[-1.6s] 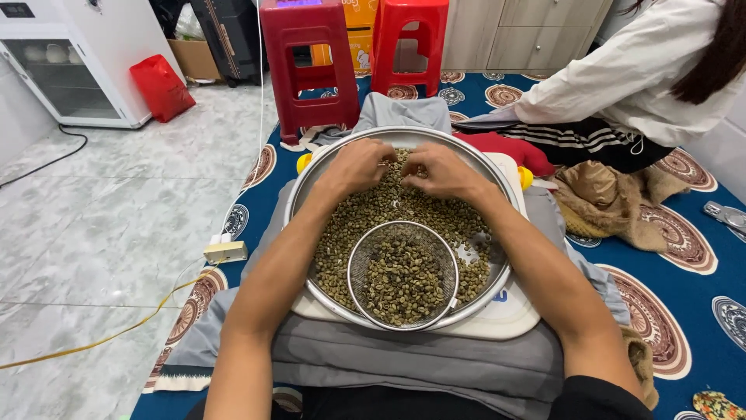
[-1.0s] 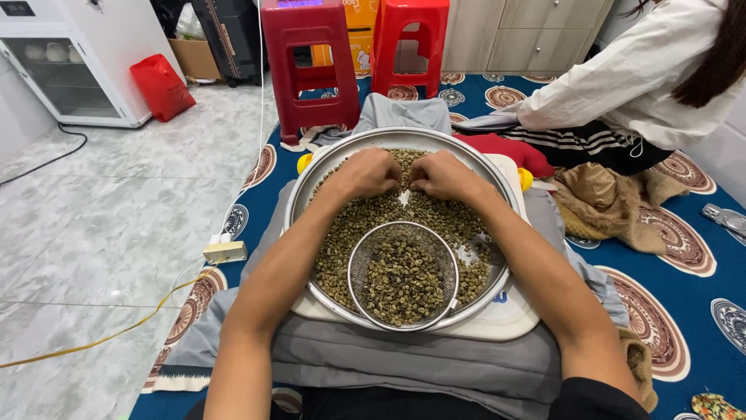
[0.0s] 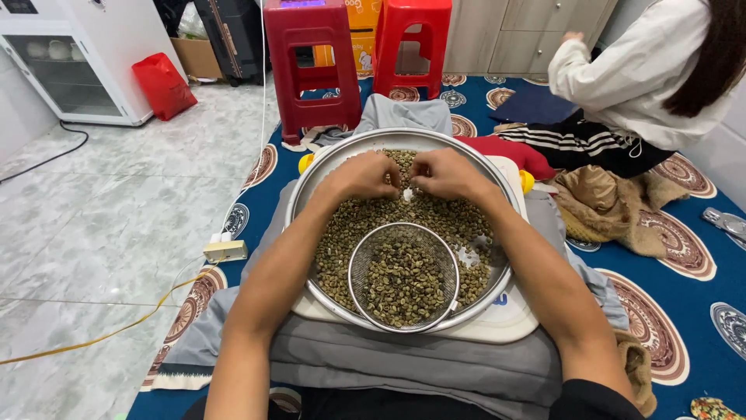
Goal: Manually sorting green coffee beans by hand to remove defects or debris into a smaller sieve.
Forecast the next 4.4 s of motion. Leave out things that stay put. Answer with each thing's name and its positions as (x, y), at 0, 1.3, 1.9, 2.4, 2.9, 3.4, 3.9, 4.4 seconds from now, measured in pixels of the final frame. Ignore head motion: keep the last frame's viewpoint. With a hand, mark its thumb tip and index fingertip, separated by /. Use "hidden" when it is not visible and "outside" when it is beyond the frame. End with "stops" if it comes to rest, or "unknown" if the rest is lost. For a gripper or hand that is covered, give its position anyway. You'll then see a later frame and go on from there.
left hand: (399, 192)/(398, 190) (399, 186)/(398, 190) (383, 181)/(373, 179) (391, 172)/(391, 174) (389, 175)/(395, 174) (392, 185)/(385, 187) (391, 177)/(390, 178) (389, 175)/(391, 179)
right hand: (418, 181)/(418, 180) (423, 201)/(425, 198) (399, 202)/(402, 177) (420, 179)/(423, 177) (416, 174)/(414, 174) (421, 175)/(421, 177) (424, 177)/(427, 175) (426, 175)/(426, 172)

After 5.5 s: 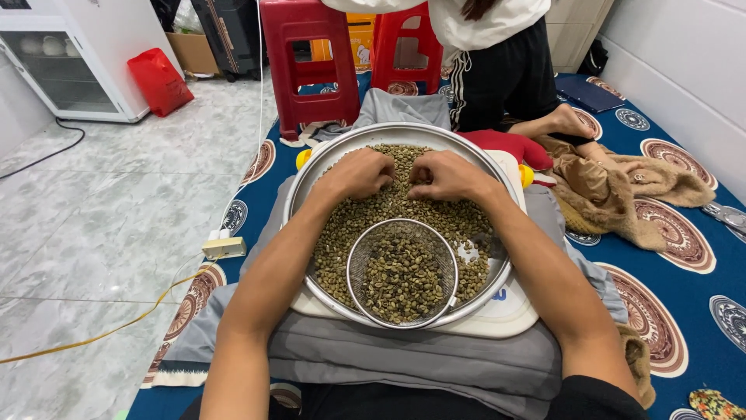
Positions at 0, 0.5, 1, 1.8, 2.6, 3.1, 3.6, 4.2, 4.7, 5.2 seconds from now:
left hand: (388, 183)/(386, 183) (387, 186)/(385, 186) (387, 187)/(385, 186) (388, 188)/(384, 186) (387, 186)/(384, 187) (384, 187)/(381, 185) (385, 174)/(384, 177) (387, 174)/(387, 173) (405, 220)/(400, 219) (403, 190)/(403, 188)
right hand: (410, 191)/(413, 183) (415, 187)/(419, 185) (415, 188)/(419, 187) (416, 186)/(417, 186) (413, 186)/(416, 186) (414, 187)/(418, 185) (419, 176)/(423, 175) (417, 162)/(419, 166) (414, 208)/(421, 218) (430, 195)/(432, 184)

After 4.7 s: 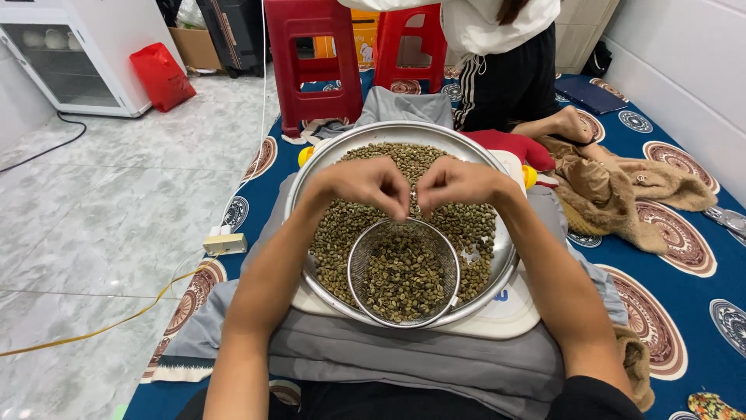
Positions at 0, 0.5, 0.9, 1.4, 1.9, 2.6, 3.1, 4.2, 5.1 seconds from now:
left hand: (408, 219)/(403, 218) (406, 189)/(406, 187) (434, 218)/(435, 208) (405, 177)/(407, 181) (408, 189)/(409, 188) (402, 176)/(403, 178) (385, 166)/(384, 170) (397, 178)/(398, 178) (407, 194)/(406, 193)
right hand: (417, 208)/(424, 217) (433, 194)/(435, 183) (439, 190)/(438, 194) (438, 189)/(434, 188) (429, 198)/(433, 197) (425, 185)/(428, 185) (437, 174)/(436, 174) (426, 170)/(427, 168) (424, 194)/(421, 183)

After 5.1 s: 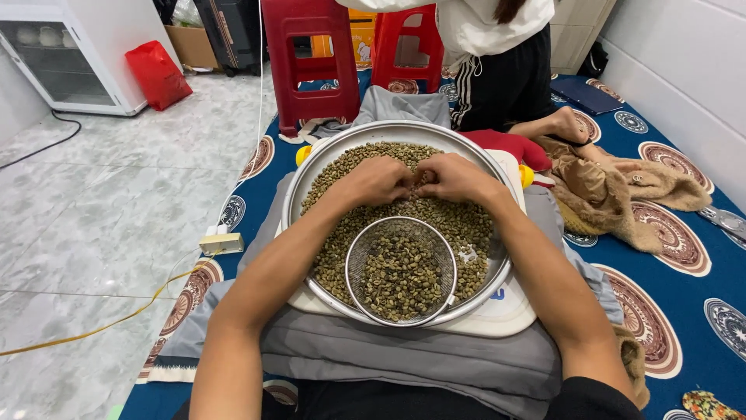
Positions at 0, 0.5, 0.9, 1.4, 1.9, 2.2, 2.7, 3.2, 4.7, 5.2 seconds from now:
left hand: (406, 194)/(404, 193) (400, 192)/(398, 186) (397, 181)/(389, 182) (392, 181)/(383, 182) (390, 181)/(384, 183) (390, 182)/(383, 184) (390, 183)/(385, 184) (395, 188)/(394, 186) stops
right hand: (422, 194)/(420, 183) (408, 203)/(408, 190) (424, 181)/(425, 177) (423, 176)/(417, 173) (420, 181)/(414, 183) (418, 185)/(414, 186) (413, 221)/(414, 208) (410, 200)/(411, 204) (409, 265)/(408, 258) (408, 244)/(408, 245)

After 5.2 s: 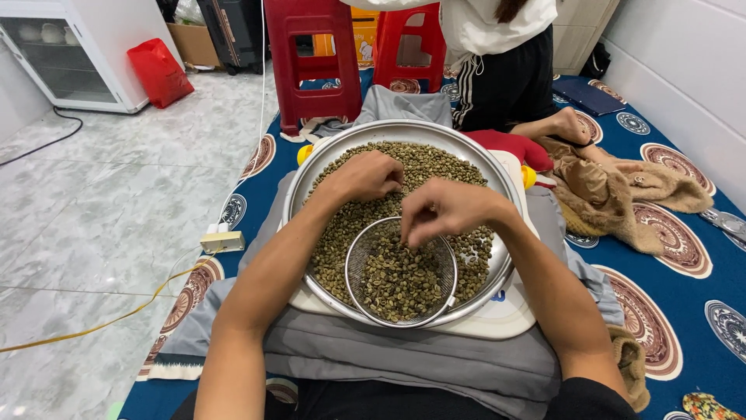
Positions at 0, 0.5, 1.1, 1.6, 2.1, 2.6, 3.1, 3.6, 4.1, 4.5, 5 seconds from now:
left hand: (396, 187)/(395, 186) (396, 183)/(395, 184) (389, 176)/(388, 178) (388, 201)/(390, 199) (393, 190)/(393, 191) (394, 194)/(393, 191) (394, 193)/(392, 192) (393, 193)/(392, 191) (395, 214)/(394, 200) (396, 189)/(397, 190) (394, 181)/(395, 185)
right hand: (409, 242)/(409, 244) (422, 209)/(423, 198) (417, 183)/(422, 187) (409, 202)/(410, 180) (415, 195)/(416, 193) (414, 193)/(413, 191) (416, 193)/(413, 191) (415, 194)/(411, 193) (412, 214)/(415, 207) (421, 197)/(419, 197) (417, 193)/(419, 191)

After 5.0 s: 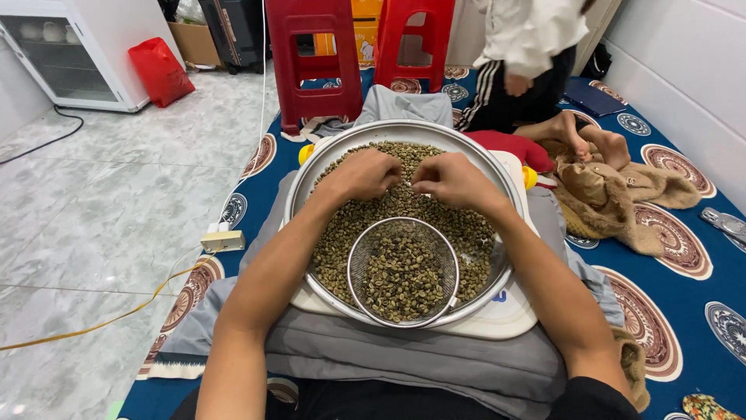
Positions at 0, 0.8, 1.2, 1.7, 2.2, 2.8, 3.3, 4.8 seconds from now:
left hand: (394, 179)/(395, 183) (390, 220)/(393, 196) (406, 158)/(408, 160) (394, 167)/(394, 172) (418, 204)/(418, 206) (350, 188)/(353, 183) (350, 194)/(355, 190) (350, 217)/(358, 213)
right hand: (417, 191)/(419, 189) (411, 215)/(399, 185) (426, 172)/(423, 172) (431, 170)/(434, 170) (431, 165)/(434, 169) (437, 177)/(435, 171) (424, 169)/(422, 167) (469, 255)/(466, 259)

